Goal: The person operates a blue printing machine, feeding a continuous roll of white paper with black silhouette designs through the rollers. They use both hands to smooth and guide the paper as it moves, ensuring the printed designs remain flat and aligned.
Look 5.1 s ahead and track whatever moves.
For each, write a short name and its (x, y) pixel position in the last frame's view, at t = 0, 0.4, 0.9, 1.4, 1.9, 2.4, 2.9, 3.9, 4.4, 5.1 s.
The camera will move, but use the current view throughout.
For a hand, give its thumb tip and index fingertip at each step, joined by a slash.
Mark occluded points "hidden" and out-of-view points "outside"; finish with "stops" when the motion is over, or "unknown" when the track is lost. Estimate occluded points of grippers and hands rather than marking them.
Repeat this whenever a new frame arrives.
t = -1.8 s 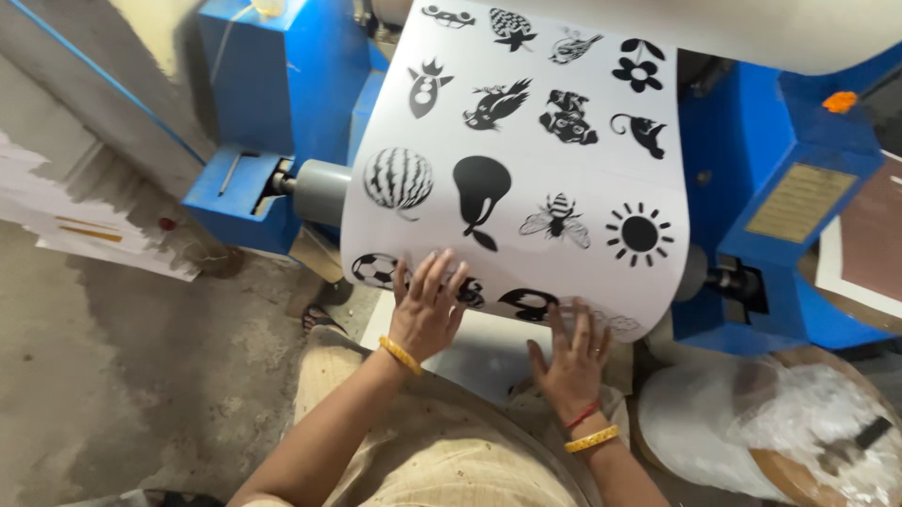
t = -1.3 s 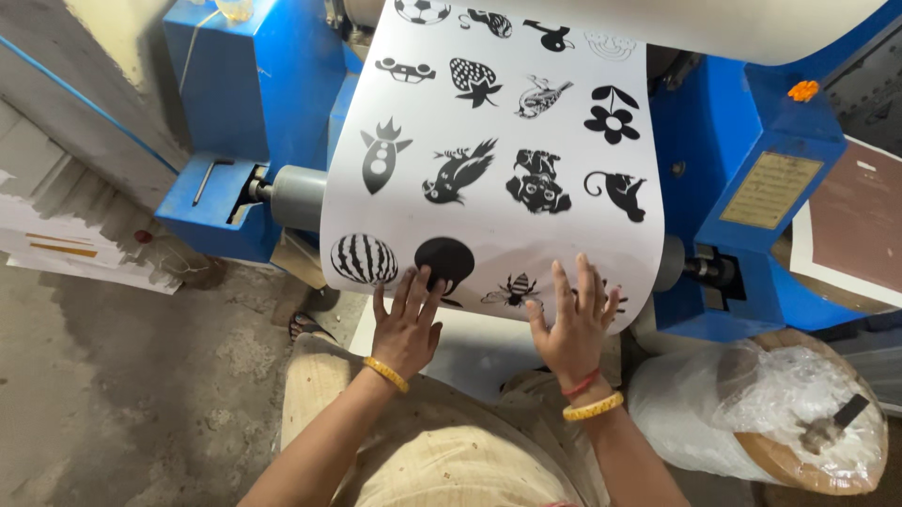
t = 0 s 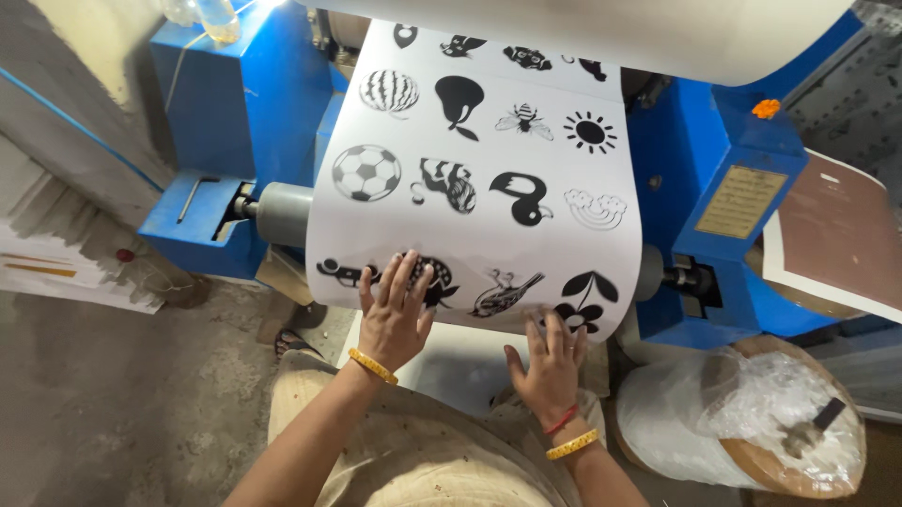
left hand: (428, 312)/(427, 269) (418, 350)/(421, 305) (435, 304)/(435, 262) (419, 339)/(421, 295) (435, 331)/(434, 291) (456, 274)/(442, 230) (444, 343)/(442, 301) (457, 304)/(453, 260) (449, 294)/(444, 259) (448, 290)/(435, 259)
right hand: (506, 345)/(528, 309) (524, 321)/(546, 286) (505, 350)/(526, 312) (521, 302)/(547, 263) (514, 340)/(538, 306) (519, 290)/(538, 251) (505, 274)/(524, 231) (504, 288)/(523, 242) (502, 289)/(521, 248) (505, 291)/(526, 256)

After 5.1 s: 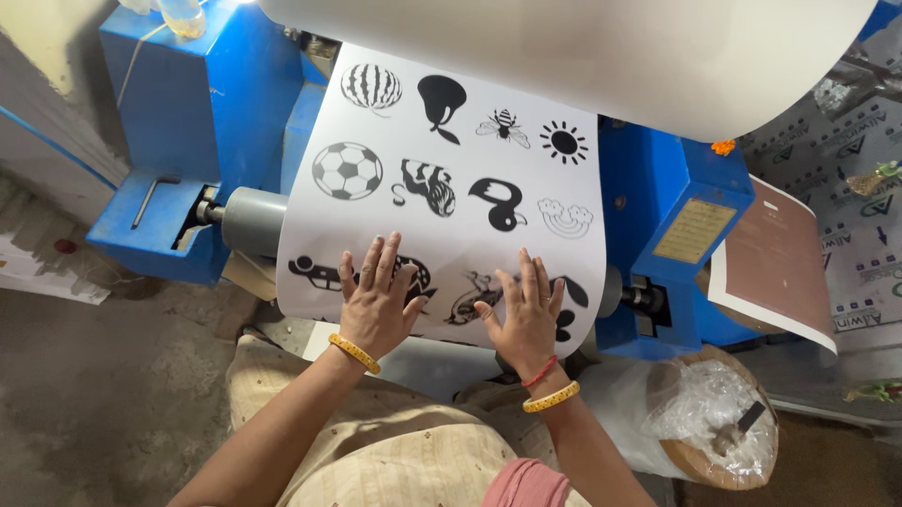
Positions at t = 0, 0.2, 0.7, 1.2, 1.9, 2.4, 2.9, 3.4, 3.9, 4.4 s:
left hand: (420, 300)/(409, 269) (414, 297)/(401, 253) (407, 299)/(398, 249) (406, 290)/(397, 241) (409, 322)/(403, 289) (412, 321)/(406, 281) (411, 338)/(407, 306) (407, 325)/(403, 291) (409, 304)/(405, 261) (433, 284)/(426, 234)
right hand: (477, 305)/(499, 271) (480, 305)/(506, 263) (475, 312)/(502, 267) (487, 303)/(513, 260) (481, 320)/(504, 285) (471, 332)/(491, 295) (491, 320)/(514, 285) (492, 324)/(515, 288) (486, 326)/(507, 288) (465, 341)/(482, 302)

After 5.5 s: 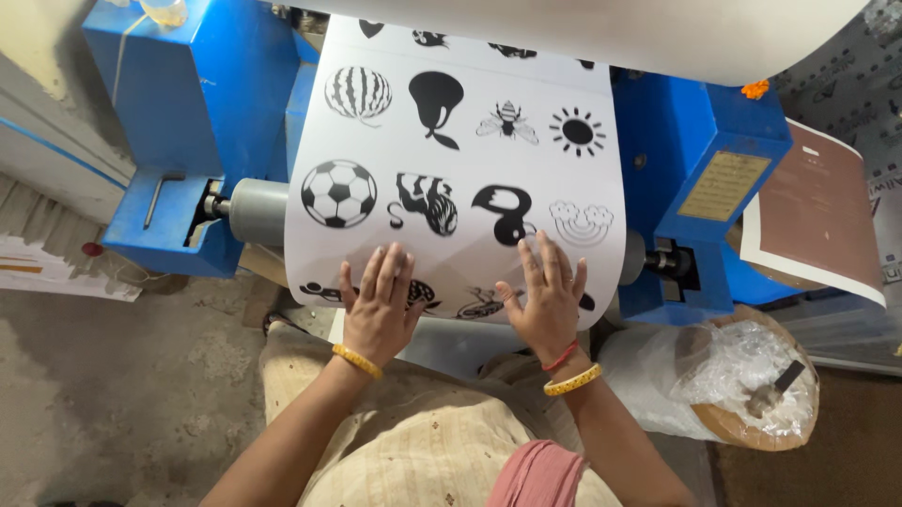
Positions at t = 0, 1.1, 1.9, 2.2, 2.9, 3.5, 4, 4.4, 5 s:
left hand: (421, 303)/(407, 257) (414, 278)/(403, 244) (422, 264)/(404, 222) (419, 296)/(406, 251) (430, 275)/(414, 229) (415, 291)/(398, 254) (420, 329)/(411, 289) (418, 286)/(404, 243) (415, 329)/(405, 290)
right hand: (499, 285)/(522, 243) (501, 287)/(516, 261) (501, 292)/(516, 264) (522, 280)/(545, 245) (502, 301)/(517, 272) (479, 312)/(499, 272) (507, 292)/(532, 254) (477, 318)/(493, 283) (488, 304)/(511, 263)

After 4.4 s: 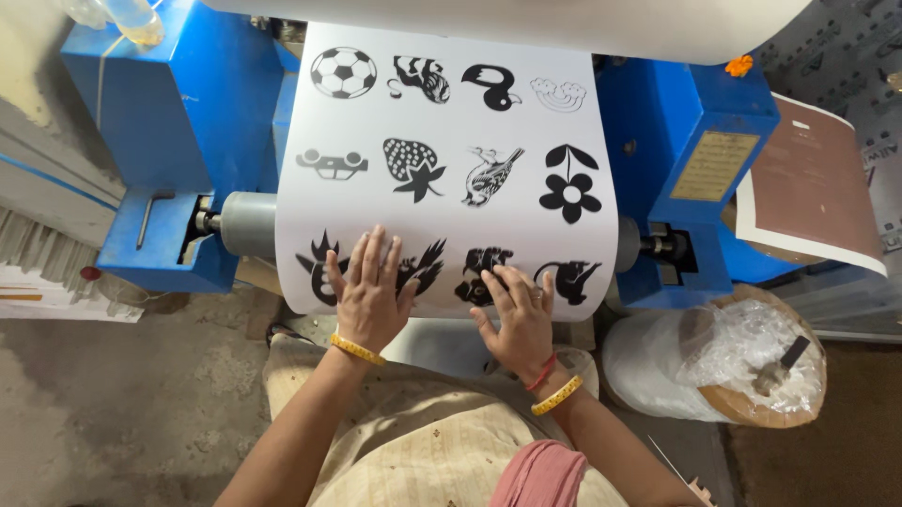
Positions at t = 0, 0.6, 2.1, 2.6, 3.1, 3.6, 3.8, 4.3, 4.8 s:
left hand: (413, 283)/(395, 241) (413, 326)/(399, 288) (413, 300)/(401, 268) (401, 289)/(390, 256) (394, 283)/(383, 248) (381, 283)/(367, 246) (384, 286)/(367, 247) (383, 288)/(363, 250) (390, 285)/(370, 245)
right hand: (474, 311)/(487, 274) (484, 297)/(504, 253) (517, 288)/(537, 252) (491, 297)/(508, 257) (513, 284)/(534, 245) (513, 255)/(534, 205) (583, 118)/(646, 42) (597, 67)/outside (573, 127)/(624, 56)

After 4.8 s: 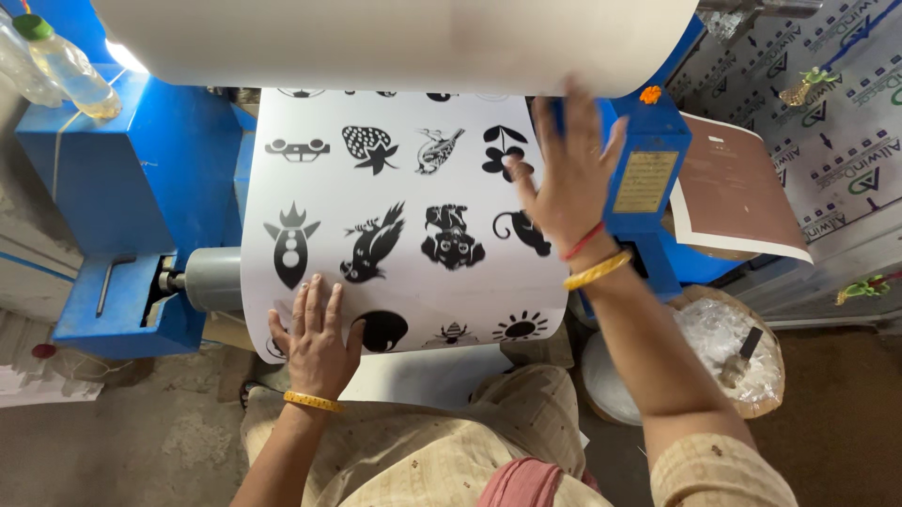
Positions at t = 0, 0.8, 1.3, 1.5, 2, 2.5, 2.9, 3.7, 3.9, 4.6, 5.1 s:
left hand: (360, 322)/(338, 286) (369, 336)/(356, 312) (367, 317)/(344, 278) (372, 324)/(348, 285) (367, 325)/(341, 287) (369, 325)/(343, 286) (368, 319)/(341, 279) (364, 314)/(338, 272) (370, 299)/(344, 259) (365, 313)/(343, 282) (365, 310)/(345, 278)
right hand: (510, 159)/(542, 97) (460, 330)/(470, 289) (451, 327)/(461, 277) (491, 189)/(527, 121) (462, 73)/outside (465, 106)/(496, 24) (555, 114)/(613, 52) (468, 352)/(483, 302) (469, 370)/(479, 326) (467, 332)/(479, 295) (474, 314)/(486, 281)

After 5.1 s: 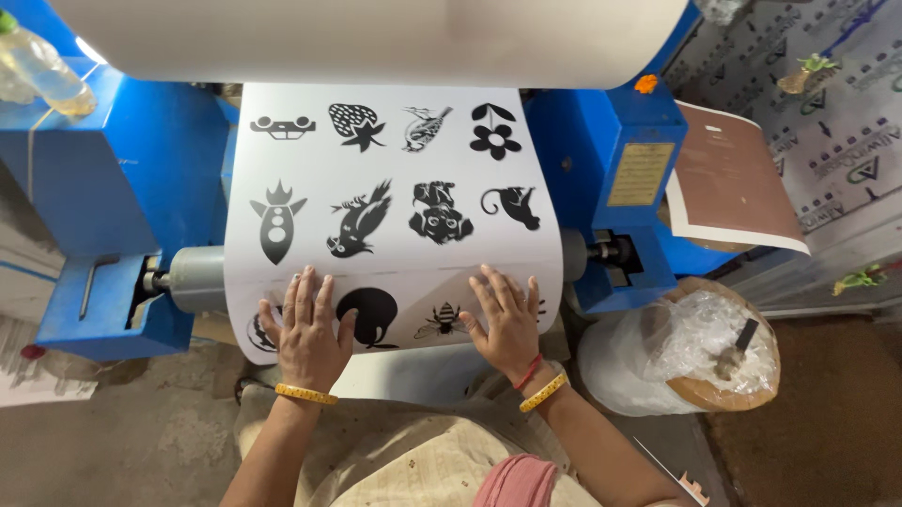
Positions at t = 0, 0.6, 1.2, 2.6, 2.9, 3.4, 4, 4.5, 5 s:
roll of white paper with black silhouette prints: (393, 223) (386, 227) (407, 216) (415, 237) (421, 227) (402, 228) (393, 226) stops
left hand: (350, 310)/(328, 278) (354, 333)/(336, 313) (389, 316)/(373, 274) (378, 357)/(362, 323) (388, 335)/(368, 293) (377, 383)/(362, 343) (377, 319)/(356, 280) (372, 356)/(356, 320) (380, 334)/(363, 295)
right hand: (463, 313)/(474, 278) (447, 275)/(463, 233) (465, 340)/(476, 301) (462, 335)/(474, 295) (486, 341)/(499, 310) (459, 315)/(470, 272) (453, 356)/(461, 318) (445, 330)/(458, 286) (453, 350)/(461, 307)

